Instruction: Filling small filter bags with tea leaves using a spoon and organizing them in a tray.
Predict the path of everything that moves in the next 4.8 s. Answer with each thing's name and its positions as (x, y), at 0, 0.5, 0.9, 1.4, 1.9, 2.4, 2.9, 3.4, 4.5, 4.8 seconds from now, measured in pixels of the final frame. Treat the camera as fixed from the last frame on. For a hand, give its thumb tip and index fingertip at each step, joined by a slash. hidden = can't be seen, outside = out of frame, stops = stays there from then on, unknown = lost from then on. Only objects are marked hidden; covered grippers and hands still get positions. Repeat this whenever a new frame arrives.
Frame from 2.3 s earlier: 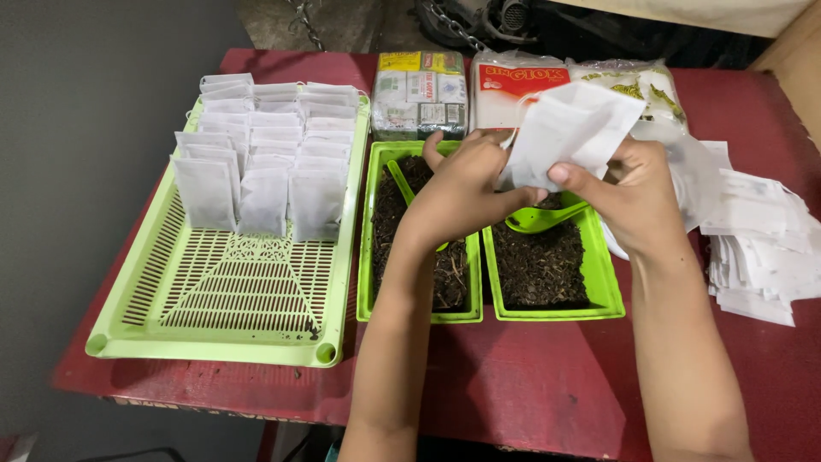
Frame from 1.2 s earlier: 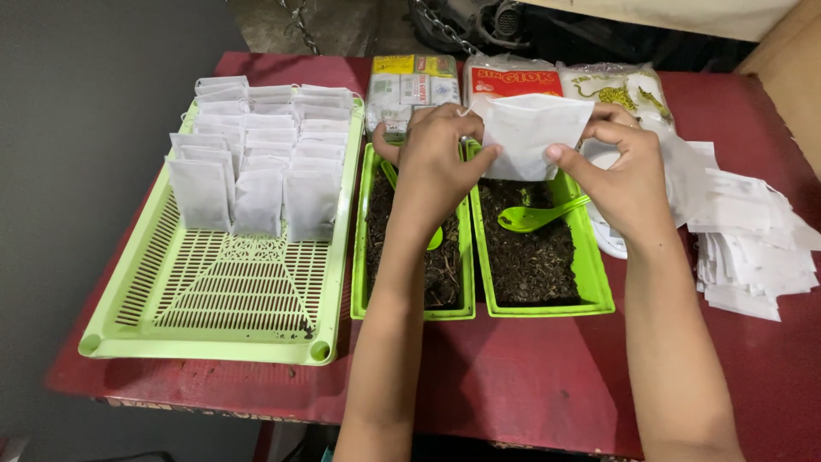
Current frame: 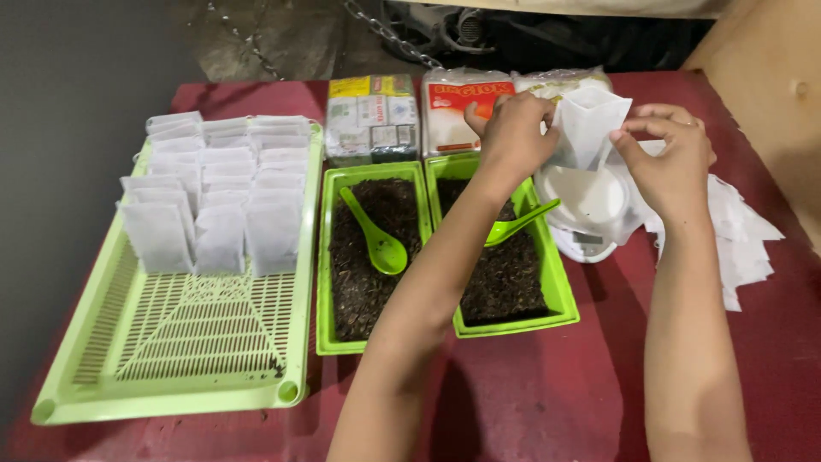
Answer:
white filter bag: (589, 127) (602, 139) (586, 134) (586, 134) (586, 134) (589, 133) (600, 131) (522, 117) (243, 246) (249, 260)
left hand: (550, 130)/(552, 133) (572, 140)/(570, 140) (555, 138)/(556, 121) (540, 125)/(526, 112) (556, 126)/(546, 118) (571, 132)/(566, 120) (570, 132)/(567, 128) (488, 117)/(484, 112) (213, 233)/(206, 232) (221, 253)/(212, 244)
right hand: (614, 132)/(619, 130) (630, 149)/(631, 143) (630, 150)/(626, 141) (641, 150)/(640, 140) (622, 154)/(627, 130) (613, 147)/(614, 129) (632, 141)/(632, 136) (548, 124)/(553, 118) (271, 238)/(267, 237) (278, 251)/(279, 253)

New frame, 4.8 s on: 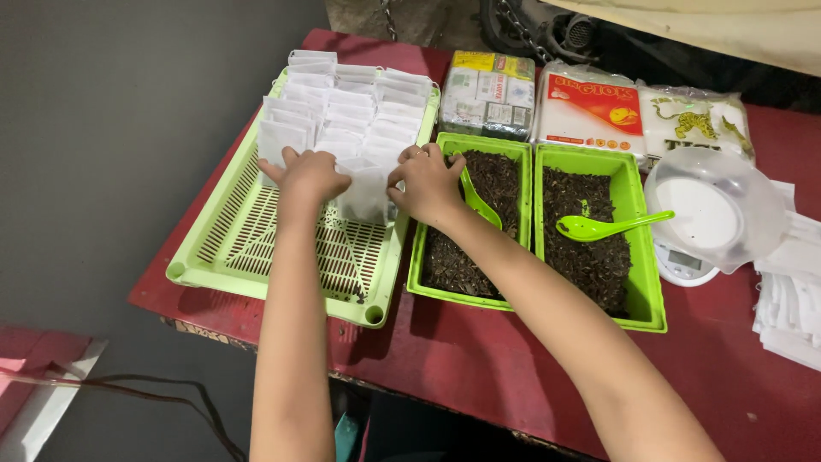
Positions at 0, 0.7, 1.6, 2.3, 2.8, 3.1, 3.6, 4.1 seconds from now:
white filter bag: hidden hidden hidden hidden hidden outside outside (810, 150)
left hand: (344, 179)/(333, 171) (420, 131)/(414, 121) (739, 187)/(734, 162) (803, 253)/(820, 246) (798, 245)/(804, 250) (819, 248)/outside outside (770, 139)/(764, 131)
right hand: (393, 191)/(392, 193) (446, 157)/(443, 153) outside/(818, 197) outside outside outside outside outside

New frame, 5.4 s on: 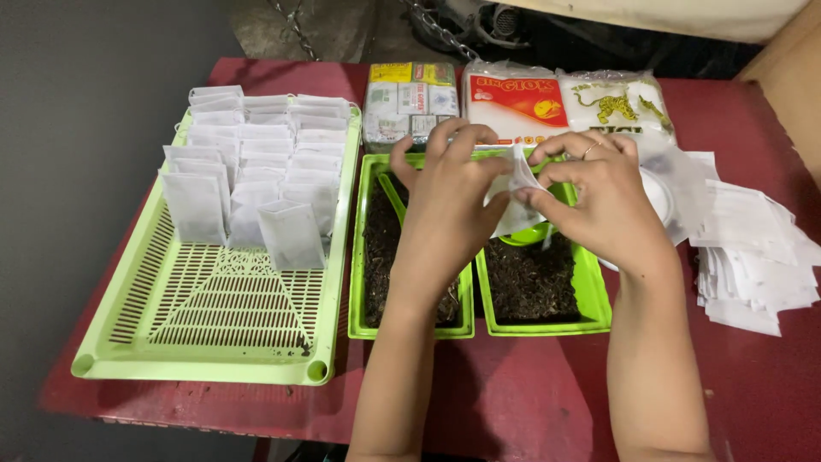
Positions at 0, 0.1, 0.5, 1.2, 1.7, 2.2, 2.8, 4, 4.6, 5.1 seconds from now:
white filter bag: (516, 190) (517, 191) (514, 199) (506, 187) (516, 191) (523, 205) (518, 195) (516, 186) (482, 170) (488, 173)
green plastic spoon: (529, 234) (529, 234) (529, 234) (529, 234) (529, 234) (529, 234) (529, 234) (529, 234) (547, 227) (525, 209)
left hand: (506, 202)/(510, 181) (507, 207)/(511, 181) (502, 189)/(501, 188) (502, 179)/(503, 179) (504, 160)/(500, 161) (516, 213)/(498, 202) (516, 198)/(520, 175) (511, 234)/(506, 182) (470, 196)/(454, 199) (472, 197)/(460, 203)
right hand: (526, 199)/(540, 200) (525, 199)/(545, 202) (517, 199)/(532, 205) (513, 183)/(517, 184) (536, 174)/(537, 171) (543, 178)/(538, 173) (522, 206)/(536, 179) (547, 183)/(546, 167) (593, 213)/(605, 219) (541, 189)/(541, 185)

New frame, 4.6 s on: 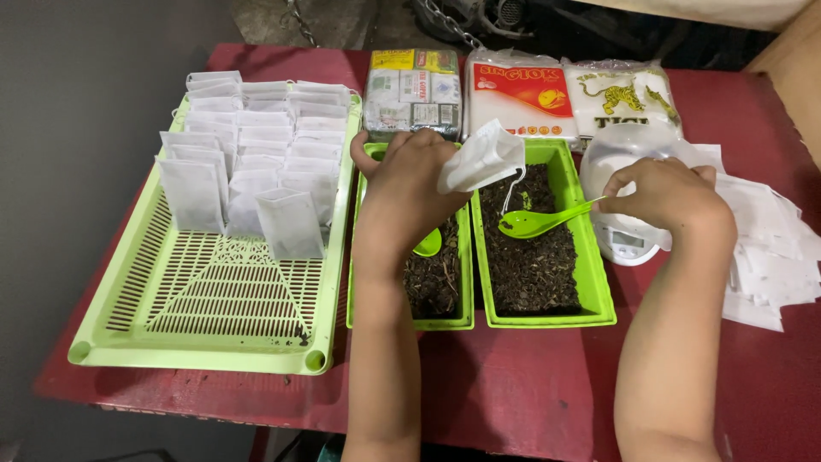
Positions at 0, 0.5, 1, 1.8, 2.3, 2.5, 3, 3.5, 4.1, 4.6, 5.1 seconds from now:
white filter bag: (484, 159) (490, 162) (492, 165) (496, 167) (496, 168) (496, 168) (490, 176) (470, 187) (503, 186) (500, 171) (487, 166)
green plastic spoon: (549, 219) (527, 201) (549, 180) (556, 220) (558, 181) (551, 186) (552, 198) (585, 163) (578, 142) (576, 128) (561, 202)
left hand: (472, 186)/(455, 189) (473, 187)/(461, 193) (482, 187)/(463, 191) (476, 196)/(466, 194) (473, 200)/(463, 196) (472, 198)/(464, 199) (466, 205)/(455, 204) (440, 214)/(440, 216) (498, 226)/(473, 215) (498, 206)/(483, 186) (482, 201)/(454, 198)
right hand: (596, 206)/(608, 212) (545, 180)/(544, 176) (590, 174)/(573, 171) (560, 174)/(577, 186) (579, 161)/(572, 153) (552, 163)/(562, 166) (569, 165)/(563, 170) (647, 116)/(639, 120) (650, 102)/(633, 109) (676, 135)/(661, 117) (583, 173)/(586, 171)

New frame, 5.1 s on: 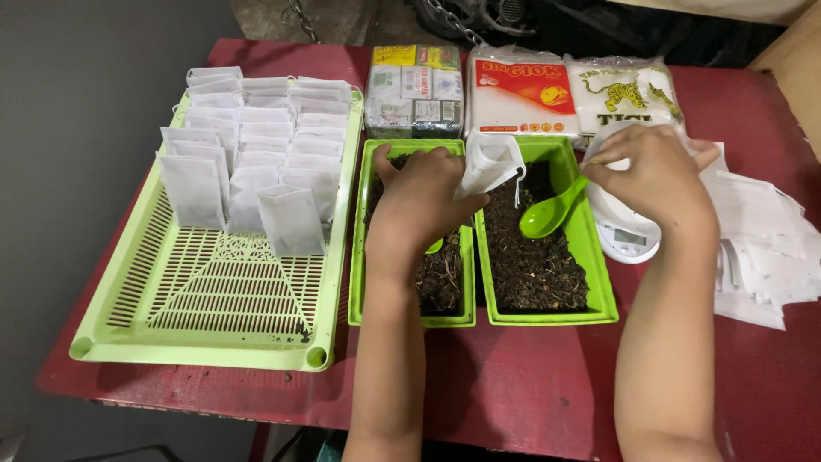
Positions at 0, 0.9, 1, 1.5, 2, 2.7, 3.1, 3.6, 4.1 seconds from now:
white filter bag: (490, 163) (527, 152) (530, 153) (536, 160) (543, 143) (534, 178) (544, 181) (520, 170) (531, 182)
green plastic spoon: (564, 200) (561, 222) stops
left hand: (485, 198)/(457, 195) (526, 203)/(494, 178) (523, 223)/(493, 174) (506, 202)/(500, 177) (525, 208)/(518, 181) (518, 219)/(500, 183) (534, 176)/(515, 159) (500, 153)/(502, 149) (527, 189)/(522, 160)
right hand: (586, 170)/(589, 168) (542, 170)/(536, 152) (557, 159)/(549, 147) (583, 146)/(599, 157) (547, 169)/(546, 149) (550, 165)/(555, 153) (543, 162)/(570, 161) (578, 151)/(553, 129) (538, 168)/(559, 164)

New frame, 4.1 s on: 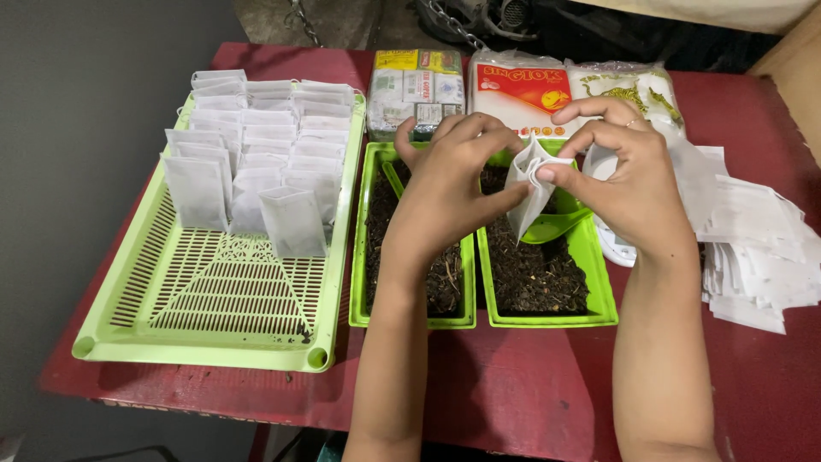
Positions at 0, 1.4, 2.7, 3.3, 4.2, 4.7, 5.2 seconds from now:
white filter bag: (531, 184) (530, 180) (515, 173) (515, 174) (491, 182) (513, 174) (502, 166)
green plastic spoon: (561, 223) (561, 223) (562, 173) (558, 184) (617, 144) (587, 139) (617, 113)
left hand: (527, 190)/(522, 161) (509, 231)/(493, 209) (488, 222)/(466, 206) (488, 222)/(466, 205) (468, 226)/(447, 212) (504, 224)/(475, 213) (496, 211)/(463, 207)
right hand: (538, 169)/(559, 166) (574, 171)/(578, 143) (557, 156)/(569, 159) (564, 171)/(571, 172) (701, 99)/(686, 118) (652, 122)/(636, 117) (725, 99)/(695, 97)

